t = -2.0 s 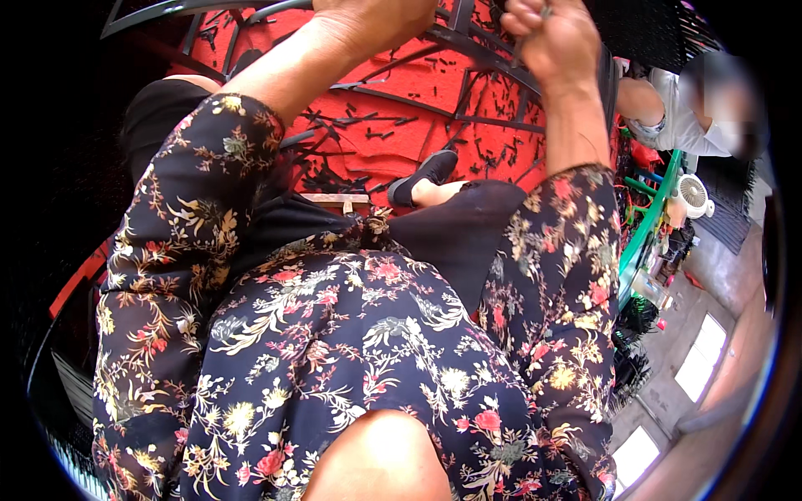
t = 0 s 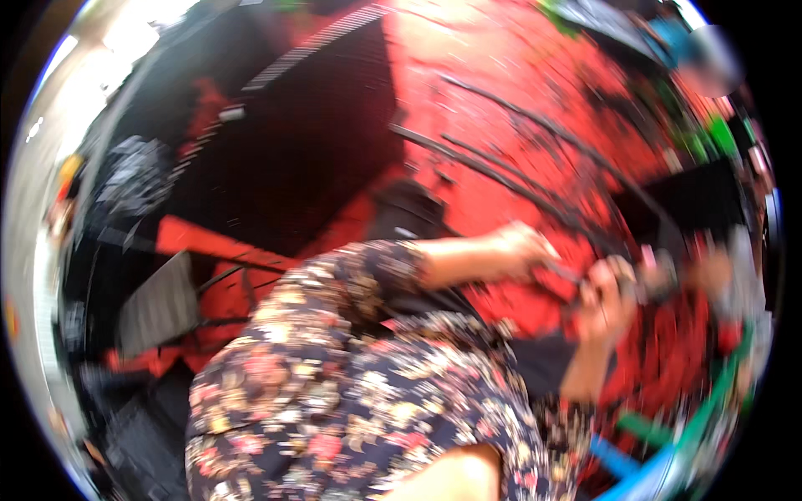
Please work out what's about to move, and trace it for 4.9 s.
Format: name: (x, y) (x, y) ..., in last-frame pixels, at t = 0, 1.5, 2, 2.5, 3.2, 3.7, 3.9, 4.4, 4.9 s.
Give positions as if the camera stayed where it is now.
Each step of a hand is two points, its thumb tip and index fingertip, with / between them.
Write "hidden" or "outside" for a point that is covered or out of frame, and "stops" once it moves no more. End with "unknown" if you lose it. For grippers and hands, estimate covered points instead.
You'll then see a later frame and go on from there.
bunch of black plastic rattan strips: (564, 272) (558, 251) (558, 297) (553, 298) (536, 286) (542, 288) (542, 291) (537, 294) (544, 293)
flat metal weaving tool with ribbon: (642, 281) (611, 292) (634, 321) (633, 325) (594, 291) (591, 301) (585, 297) (574, 299) (586, 312)
left hand: (526, 275)/(553, 263) (537, 261)/(533, 261) (511, 294)/(497, 286) (503, 292)/(492, 287) (533, 288)/(544, 290) (545, 307)/(540, 309) (534, 303)/(523, 308) (529, 306)/(523, 309) (540, 309)/(536, 321)
right hand: (604, 273)/(612, 269) (591, 281)/(592, 276) (635, 312)/(637, 308) (622, 312)/(626, 311) (559, 279)/(569, 278) (558, 287)/(570, 285) (565, 293)/(564, 289) (551, 299)/(552, 294) (563, 304)/(561, 291)

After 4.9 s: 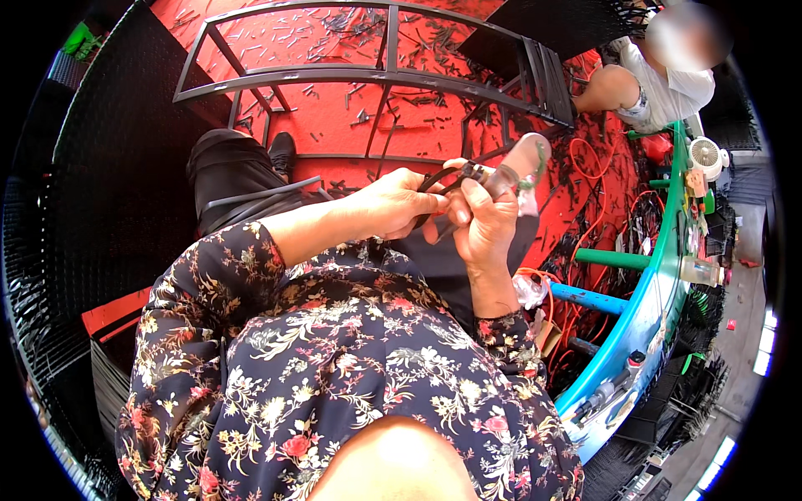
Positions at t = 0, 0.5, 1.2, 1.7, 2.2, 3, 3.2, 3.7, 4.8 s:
bunch of black plastic rattan strips: (439, 179) (442, 195) (436, 176) (432, 192) (430, 201) (420, 203) (422, 199) (445, 185) (446, 189)
flat metal weaving tool with ribbon: (504, 178) (504, 179) (477, 176) (478, 180) (474, 190) (450, 180) (457, 176) (478, 176) (481, 178)
left hand: (445, 199)/(448, 214) (450, 223)/(447, 222) (449, 191)/(451, 184) (438, 218)/(446, 165) (448, 228)/(457, 174) (443, 226)/(447, 185) (442, 217)/(445, 179) (439, 193)/(433, 209) (437, 196)/(442, 200)
right hand: (468, 181)/(457, 167) (465, 181)/(466, 174) (444, 185)/(442, 183) (444, 203)/(448, 177) (444, 205)/(441, 193) (430, 199)/(428, 185) (435, 192)/(434, 182) (477, 175)/(464, 172) (467, 180)/(460, 177)

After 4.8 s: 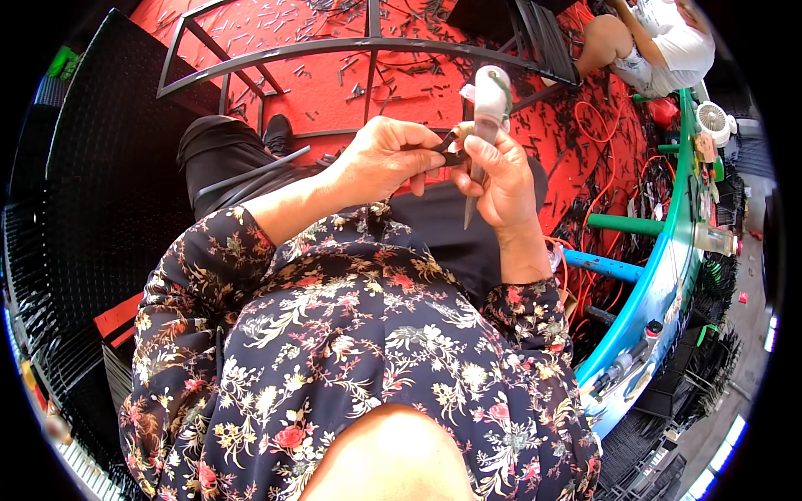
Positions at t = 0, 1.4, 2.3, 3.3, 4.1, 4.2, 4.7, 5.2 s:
bunch of black plastic rattan strips: (447, 149) (411, 124) (433, 164) (466, 133) (453, 107) (451, 107) (438, 107) (437, 136)
flat metal weaving tool with ribbon: (484, 135) (496, 156) (500, 129) (589, 394) (562, 429) (562, 429) hidden hidden
yellow-handled cutting pliers: hidden hidden hidden (583, 422) (583, 422) (586, 430) (483, 190) (472, 179)
left hand: (438, 158)/(444, 162) (420, 134)/(423, 137) (437, 157)/(450, 162) (463, 130)/(461, 137) (449, 115)/(447, 120) (447, 113)/(447, 117) (428, 121)/(434, 118) (426, 147)/(432, 142)
right hand: (469, 137)/(462, 136) (464, 179)/(460, 144) (460, 145)/(463, 136) (585, 390)/(590, 393) (601, 411)/(601, 417) (620, 413)/(624, 418) (460, 204)/(486, 161) (454, 193)/(466, 144)

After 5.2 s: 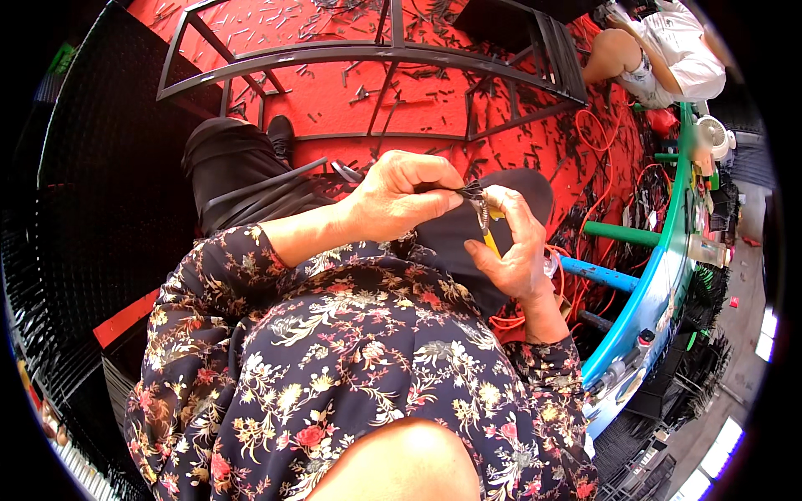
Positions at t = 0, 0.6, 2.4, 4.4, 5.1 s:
bunch of black plastic rattan strips: (464, 192) (465, 191) (429, 64) (399, 16) (484, 57)
yellow-handled cutting pliers: (486, 225) (485, 226) (510, 106) hidden (517, 89)
left hand: (452, 202)/(458, 196) (457, 199)/(464, 194) outside outside unknown
right hand: (470, 242)/(488, 197) (469, 240)/(482, 205) (553, 124)/(478, 37) unknown

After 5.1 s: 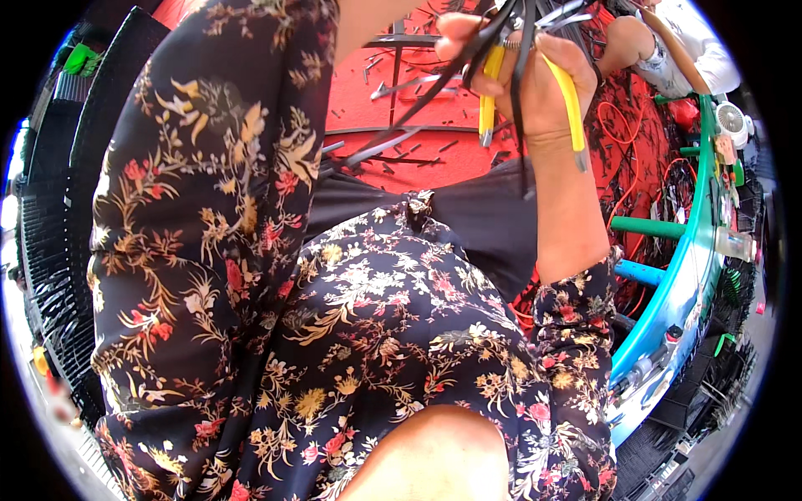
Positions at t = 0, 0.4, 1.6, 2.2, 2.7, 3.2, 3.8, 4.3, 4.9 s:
bunch of black plastic rattan strips: (495, 38) (487, 65) (436, 92) (380, 37) (358, 31) (330, 24) (306, 198) (312, 183) (323, 159)
yellow-handled cutting pliers: (529, 63) (535, 138) (555, 164) (502, 98) outside (506, 74) (464, 185) (522, 197) (610, 338)
right hand: (549, 40)/(486, 6) (506, 116)/(468, 78) (541, 141)/(502, 118) (511, 73)/(434, 38) outside (486, 78)/(417, 54) (441, 182)/(415, 150) (498, 184)/(478, 144) (626, 315)/(636, 312)

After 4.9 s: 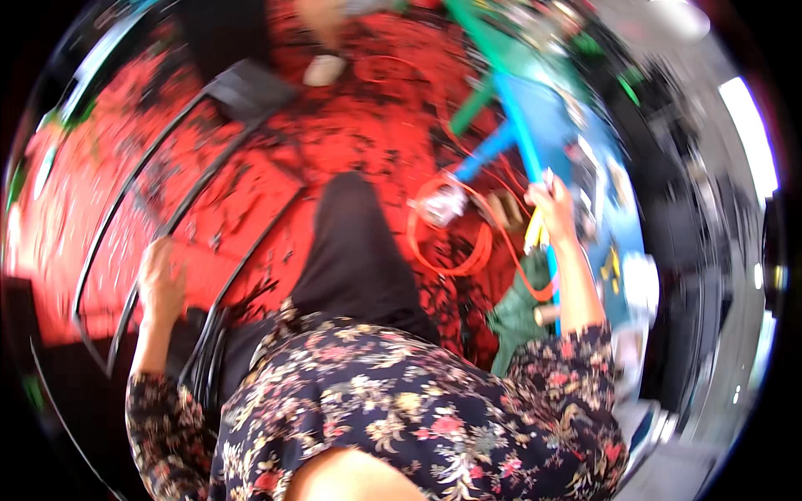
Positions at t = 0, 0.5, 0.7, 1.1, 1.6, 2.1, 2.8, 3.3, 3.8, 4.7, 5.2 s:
black metal furniture frame: (175, 219) (175, 219) (150, 239) (151, 261) (142, 266) (144, 272) (137, 275) (140, 276) (151, 273) (151, 268) (161, 218)
yellow-handled cutting pliers: (538, 219) (605, 281) (599, 291) hidden hidden hidden hidden hidden hidden hidden (606, 286)
left hand: (181, 259)/(171, 240) (169, 239)/(141, 216) (168, 251)/(134, 224) (166, 289)/(133, 257) (176, 310)/(141, 274) (238, 231)/(219, 212) (236, 238)/(219, 230) (239, 241)/(221, 233) (249, 229)/(231, 221) (238, 232)/(222, 229) (231, 217)/(212, 219)
right hand: (531, 192)/(537, 179) (604, 267)/(613, 272) (601, 278)/(613, 278) (575, 213)/(580, 201) (246, 146)/(243, 117) (335, 107)/(329, 99) (379, 157)/(398, 147) (222, 133)/(221, 112) (243, 120)/(239, 106) (375, 161)/(368, 149) (372, 192)/(368, 184)

